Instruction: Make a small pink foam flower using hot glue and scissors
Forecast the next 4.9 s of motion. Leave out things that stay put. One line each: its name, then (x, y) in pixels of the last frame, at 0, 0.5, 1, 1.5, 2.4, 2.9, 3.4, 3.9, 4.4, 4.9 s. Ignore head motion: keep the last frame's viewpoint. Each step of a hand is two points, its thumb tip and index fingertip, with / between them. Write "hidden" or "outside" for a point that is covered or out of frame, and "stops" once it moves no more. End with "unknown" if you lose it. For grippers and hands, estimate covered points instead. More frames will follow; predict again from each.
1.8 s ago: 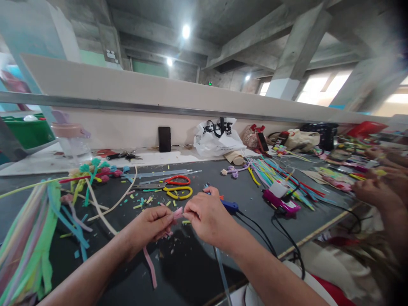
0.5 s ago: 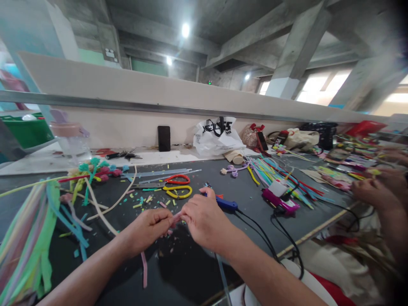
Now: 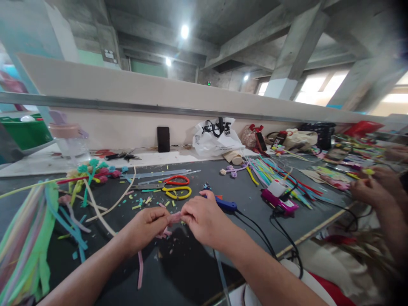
left hand: (176, 217)/(169, 231) (176, 212)/(167, 228) (174, 214)/(167, 231) (177, 217)/(173, 212) (176, 220)/(176, 223) (174, 221)/(175, 220) (176, 216)/(173, 218) (176, 215)/(173, 216) (177, 217)/(174, 219) (178, 215)/(178, 213)
right hand: (186, 215)/(185, 219) (179, 220)/(173, 219) (181, 221)/(176, 222) (179, 213)/(181, 211) (177, 217)/(180, 212) (178, 215)/(181, 211) (173, 216)/(178, 209) (175, 217)/(176, 213) (176, 217)/(179, 216) (183, 217)/(179, 218)

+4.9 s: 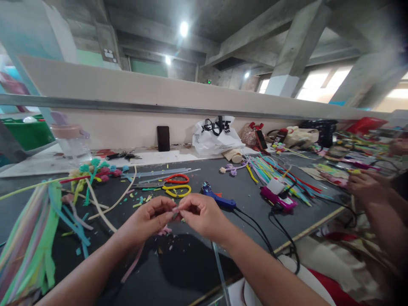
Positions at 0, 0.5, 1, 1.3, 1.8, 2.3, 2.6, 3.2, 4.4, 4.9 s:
pink foam flower with long stem: (141, 249) (149, 249) (151, 247) (149, 247) (146, 248) (145, 248) (145, 249) (143, 242) (144, 232) (146, 232)
blue hot glue gun: (213, 196) (213, 196) (213, 196) (213, 196) (213, 196) (213, 196) (213, 196) (213, 196) (209, 196) (213, 182)
left hand: (176, 211)/(176, 210) (185, 209)/(177, 223) (182, 212)/(172, 225) (180, 210)/(172, 226) (180, 214)/(170, 227) (178, 212)/(174, 222) (179, 213)/(175, 222) (169, 202)/(166, 213) (157, 192)/(161, 196) (161, 193)/(164, 199)
right hand: (182, 214)/(178, 215) (188, 213)/(180, 209) (187, 216)/(180, 214) (186, 216)/(180, 215) (185, 219)/(179, 219) (183, 219)/(176, 207) (182, 213)/(178, 208) (187, 205)/(182, 195) (223, 206)/(212, 188) (204, 191)/(204, 190)

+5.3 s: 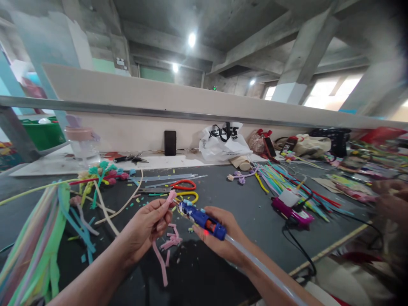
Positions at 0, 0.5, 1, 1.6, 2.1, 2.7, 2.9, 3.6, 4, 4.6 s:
pink foam flower with long stem: (155, 245) (155, 246) (155, 247) (153, 242) (150, 239) (152, 242) (152, 249) (156, 259) (151, 247) (158, 248)
blue hot glue gun: (203, 220) (202, 222) (201, 221) (214, 201) (214, 212) (219, 213) stops
short pink foam piece: hidden hidden hidden hidden hidden (178, 233) (186, 221) (184, 226) (188, 225) (202, 205)
left hand: (172, 203)/(173, 210) (173, 204)/(171, 213) (174, 205)/(172, 214) (169, 203)/(171, 206) (166, 201)/(167, 204) (169, 203)/(170, 208) (174, 210)/(176, 215) (183, 222)/(183, 231) (176, 215)/(174, 221) (180, 216)/(181, 224)
right hand: (197, 228)/(206, 231) (194, 229)/(207, 232) (194, 228)/(204, 231) (213, 213)/(217, 207) (225, 219)/(213, 206) (186, 230)/(184, 233) (191, 222)/(188, 225) (185, 234)/(183, 237) (189, 227)/(188, 229) (203, 209)/(200, 208)

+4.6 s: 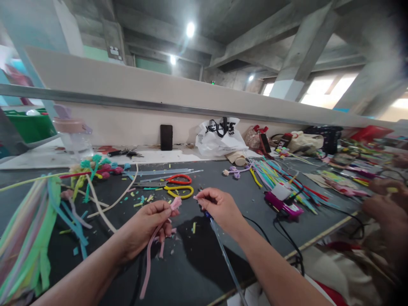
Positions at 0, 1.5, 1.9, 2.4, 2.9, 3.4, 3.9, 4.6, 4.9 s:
pink foam flower with long stem: (152, 239) (149, 254) (147, 257) (150, 255) (149, 257) (152, 262) (160, 243) (150, 260) (152, 259)
short pink foam piece: (196, 197) (185, 212) (183, 215) (184, 212) (184, 218) (188, 213) hidden hidden hidden
left hand: (174, 209)/(175, 216) (182, 219)/(175, 232) (181, 222)/(172, 234) (186, 216)/(177, 231) (185, 220)/(175, 235) (184, 216)/(183, 230) (189, 215)/(184, 215) (184, 220)/(177, 230) (185, 220)/(182, 231)
right hand: (197, 202)/(195, 200) (190, 217)/(182, 220) (188, 219)/(182, 223) (185, 218)/(181, 208) (187, 218)/(182, 218) (188, 221)/(184, 211) (191, 215)/(192, 213) (192, 207)/(185, 210) (187, 224)/(185, 215)

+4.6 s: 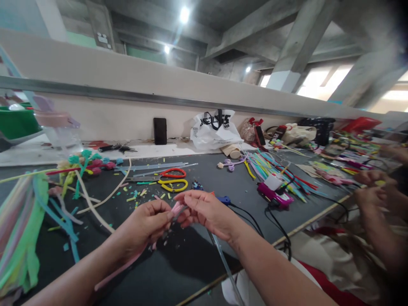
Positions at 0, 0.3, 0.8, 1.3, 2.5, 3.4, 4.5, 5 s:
pink foam flower with long stem: (140, 252) (142, 251) (138, 255) (133, 257) (139, 254) (140, 247) (134, 240) (133, 236)
left hand: (176, 212)/(169, 222) (177, 212)/(174, 222) (178, 210)/(175, 219) (174, 211)/(172, 218) (177, 210)/(173, 217) (176, 208)/(172, 223) (162, 199)/(166, 207) (153, 192)/(160, 196)
right hand: (183, 199)/(177, 202) (177, 216)/(176, 207) (176, 212)/(176, 207) (172, 210)/(174, 208) (178, 202)/(175, 203) (177, 212)/(176, 204) (187, 220)/(176, 207) unknown

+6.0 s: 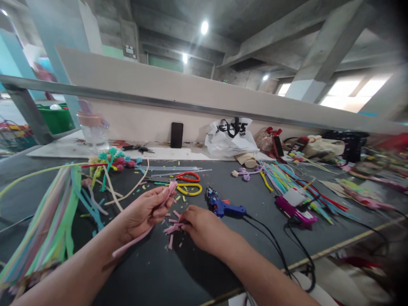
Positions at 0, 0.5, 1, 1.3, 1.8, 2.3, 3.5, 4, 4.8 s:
blue hot glue gun: (219, 206) (219, 206) (219, 206) (219, 206) (220, 194) (211, 207) stops
right hand: (185, 226)/(180, 225) (194, 212)/(186, 211) (186, 223)/(186, 228) (232, 210)/(218, 198) (228, 203)/(224, 194) (203, 216)/(206, 205) (199, 217)/(206, 224) stops

